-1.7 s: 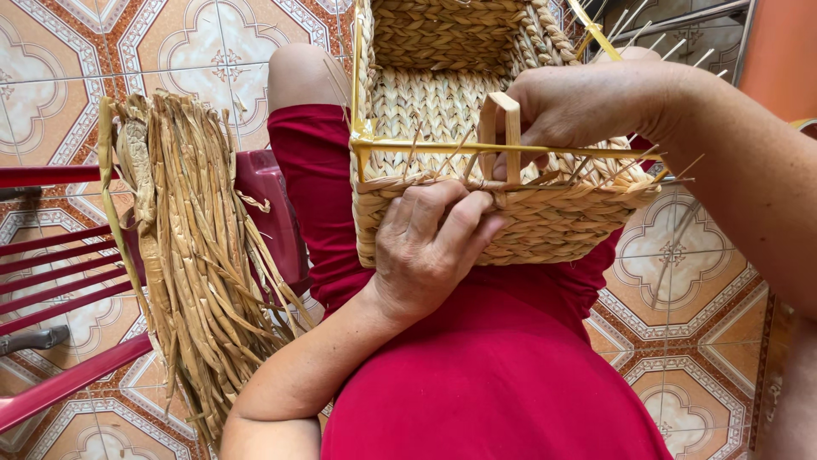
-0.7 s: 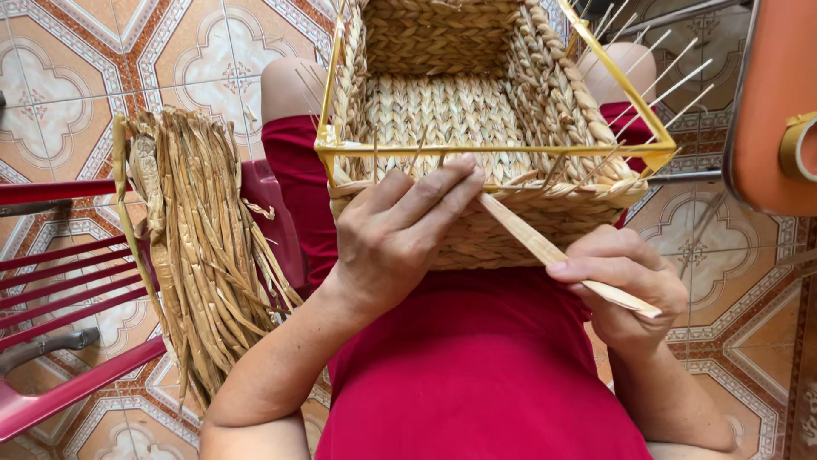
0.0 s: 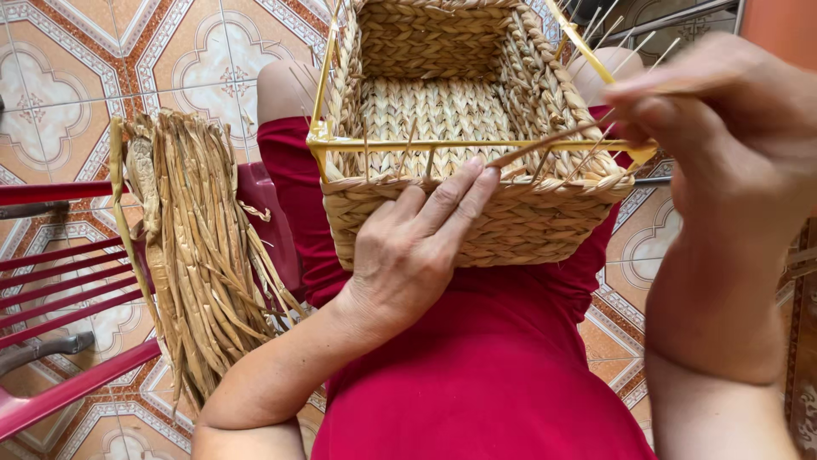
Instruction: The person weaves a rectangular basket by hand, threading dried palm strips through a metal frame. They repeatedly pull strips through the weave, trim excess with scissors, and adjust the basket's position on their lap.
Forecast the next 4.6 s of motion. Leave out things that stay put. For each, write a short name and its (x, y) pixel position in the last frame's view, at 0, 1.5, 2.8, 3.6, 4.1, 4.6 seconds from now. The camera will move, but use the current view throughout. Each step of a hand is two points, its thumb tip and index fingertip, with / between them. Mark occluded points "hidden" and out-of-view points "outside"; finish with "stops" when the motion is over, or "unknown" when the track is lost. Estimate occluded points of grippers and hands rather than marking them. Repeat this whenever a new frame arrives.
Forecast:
short flat dried palm strip: (574, 130) (516, 113) (513, 128) (515, 131) (502, 167) (546, 264)
left hand: (445, 213)/(485, 171) (492, 195)/(481, 181) (491, 205)/(473, 180) (485, 179)/(475, 177) (483, 175)/(473, 171) (470, 212)/(484, 177)
right hand: (654, 95)/(650, 99) (517, 111)/(511, 103) (501, 164)/(493, 156) (541, 92)/(527, 36) (492, 231)/(500, 227) (616, 340)/(624, 334)

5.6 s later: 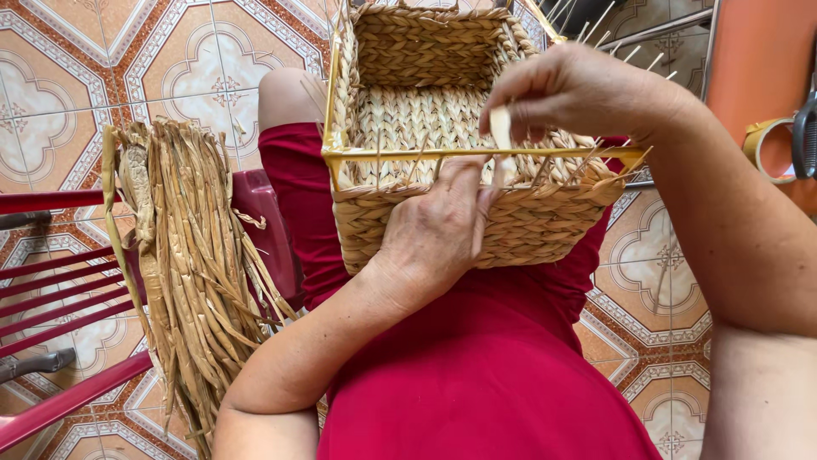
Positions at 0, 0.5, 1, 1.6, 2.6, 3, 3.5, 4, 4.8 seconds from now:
short flat dried palm strip: (500, 125) (513, 116) (508, 131) (509, 141) (520, 159) (511, 230) (573, 228) (500, 145) (520, 139)
left hand: (492, 194)/(481, 163) (502, 188)/(509, 178) (497, 197)/(486, 176) (503, 204)/(486, 178) (507, 170)/(502, 170) (508, 171)/(493, 164) (477, 203)/(509, 179) (481, 203)/(504, 163) (507, 178)/(496, 179)
right hand: (499, 129)/(484, 130) (514, 91)/(495, 57) (506, 135)/(498, 136) (492, 150)/(492, 157) (520, 212)/(517, 200) (523, 276)/(538, 275) (656, 257)/(671, 245) (529, 40)/(502, 43) (526, 116)/(513, 105)

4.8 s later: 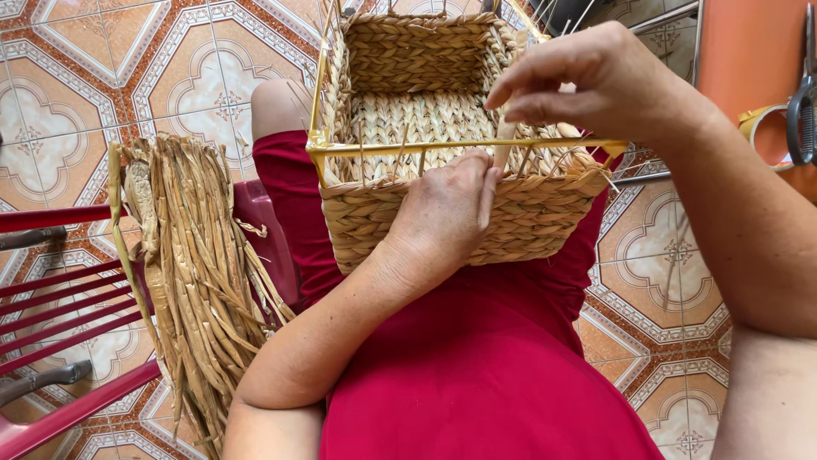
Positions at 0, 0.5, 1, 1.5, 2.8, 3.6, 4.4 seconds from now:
short flat dried palm strip: (506, 134) (498, 142) (498, 147) (498, 147) (508, 157) (539, 220) (511, 143)
left hand: (494, 174)/(485, 176) (509, 185)/(496, 180) (503, 192)/(488, 178) (507, 190)/(487, 170) (494, 171)/(489, 175) (483, 197)/(496, 179) (495, 190)/(504, 156)
right hand: (509, 111)/(496, 101) (513, 124)/(503, 113) (501, 141)/(498, 141) (504, 145)/(491, 146) (593, 205)/(592, 186) (581, 265)/(592, 263) (503, 95)/(483, 87)

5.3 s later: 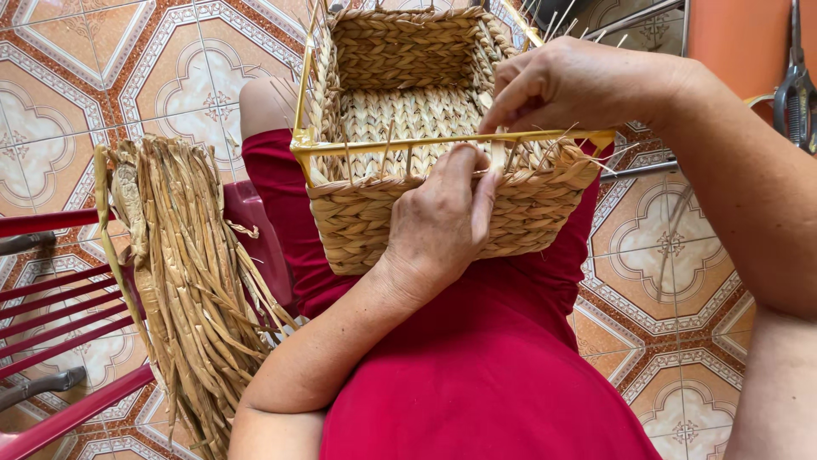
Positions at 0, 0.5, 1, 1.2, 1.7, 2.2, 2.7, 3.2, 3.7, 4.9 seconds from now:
short flat dried palm strip: (498, 151) (492, 160) (486, 161) (488, 164) (491, 167) (503, 163) (508, 189) (516, 215) (515, 166) (517, 160)
left hand: (493, 177)/(477, 166) (475, 205)/(493, 181) (468, 211)/(492, 184) (467, 214)/(496, 186) (475, 214)/(497, 190) (495, 181)/(489, 155) (489, 184)/(494, 163) (476, 188)/(496, 164) (461, 207)/(492, 176) (500, 177)/(513, 159)
right hand: (507, 140)/(479, 133) (498, 144)/(489, 149) (482, 147)/(480, 152) (488, 160)/(488, 163) (491, 183)/(495, 173) (581, 67)/(575, 65) (512, 192)/(525, 190) (533, 211)/(505, 197) (511, 154)/(511, 143) (528, 164)/(567, 133)

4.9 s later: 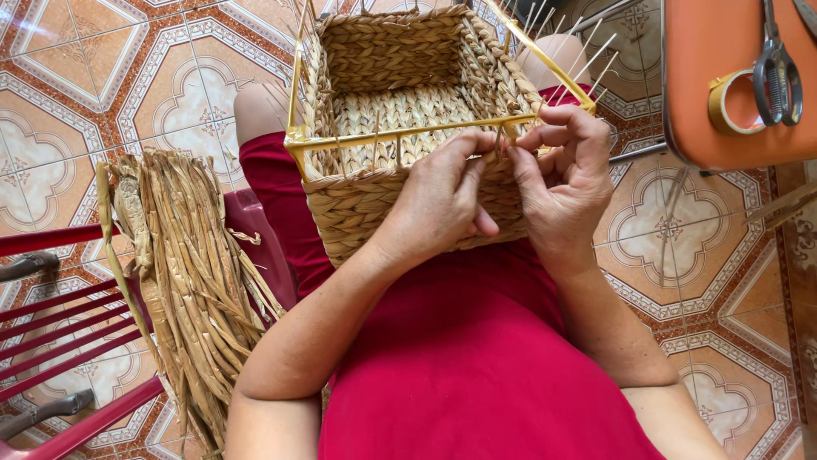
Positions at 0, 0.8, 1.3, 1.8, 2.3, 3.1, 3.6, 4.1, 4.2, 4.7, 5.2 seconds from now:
rectangular woven basket with yellow metal frame: (428, 134) (427, 132) (422, 140) (428, 116) (433, 109) (443, 108) stops
long tapered dried palm strip: hidden hidden hidden hidden hidden (58, 258) (427, 234) (680, 161) (757, 140) (666, 135) (583, 148)
left hand: (490, 164)/(501, 147) (431, 187)/(442, 164) (131, 244)/(120, 229) (192, 241)/(172, 246) (181, 240)/(182, 244) (81, 272)/(90, 259) (405, 256)/(404, 235) (379, 263)/(381, 240) (371, 238)/(373, 219) (389, 142)/(397, 96) (398, 132)/(387, 132)
right hand: (517, 151)/(552, 116) (585, 160)/(592, 160) (573, 185)/(588, 178) (571, 148)/(585, 136) (580, 149)/(593, 133) (596, 156)/(607, 128) (473, 217)/(463, 184) unknown

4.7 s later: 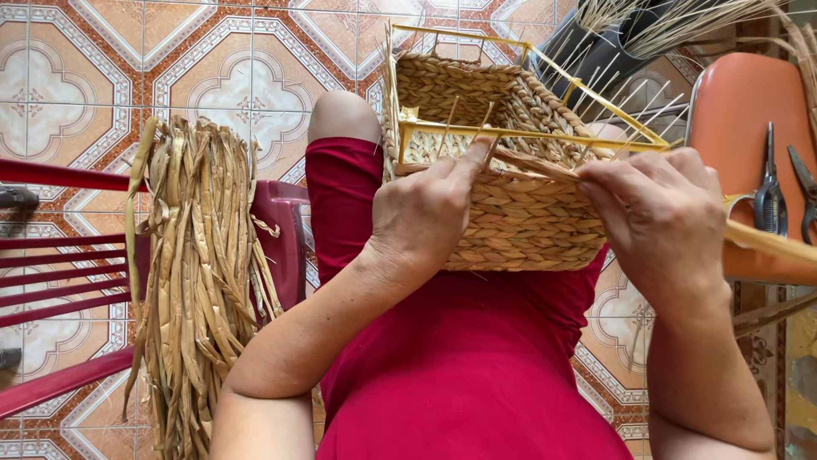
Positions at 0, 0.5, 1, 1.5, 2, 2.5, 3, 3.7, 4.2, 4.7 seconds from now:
long tapered dried palm strip: (728, 230) (647, 224) (487, 166) (481, 255) (284, 241) (494, 238) (242, 193) (268, 167) (310, 232) (301, 255)
left hand: (461, 176)/(482, 137) (478, 169)/(467, 166) (381, 219)/(377, 218) (488, 207)/(499, 167) (411, 205)/(427, 181) (465, 196)/(470, 170) (375, 191)/(370, 184) (401, 206)/(395, 195) (458, 159)/(451, 155) (419, 178)/(400, 166)
right hand: (582, 186)/(589, 177) (525, 161)/(536, 163) (498, 163)/(508, 158) (508, 198)/(503, 189) (462, 180)/(461, 162) (473, 183)/(484, 159) (464, 175)/(463, 166) (449, 178)/(450, 156) (482, 152)/(483, 144) (461, 162)/(462, 157)

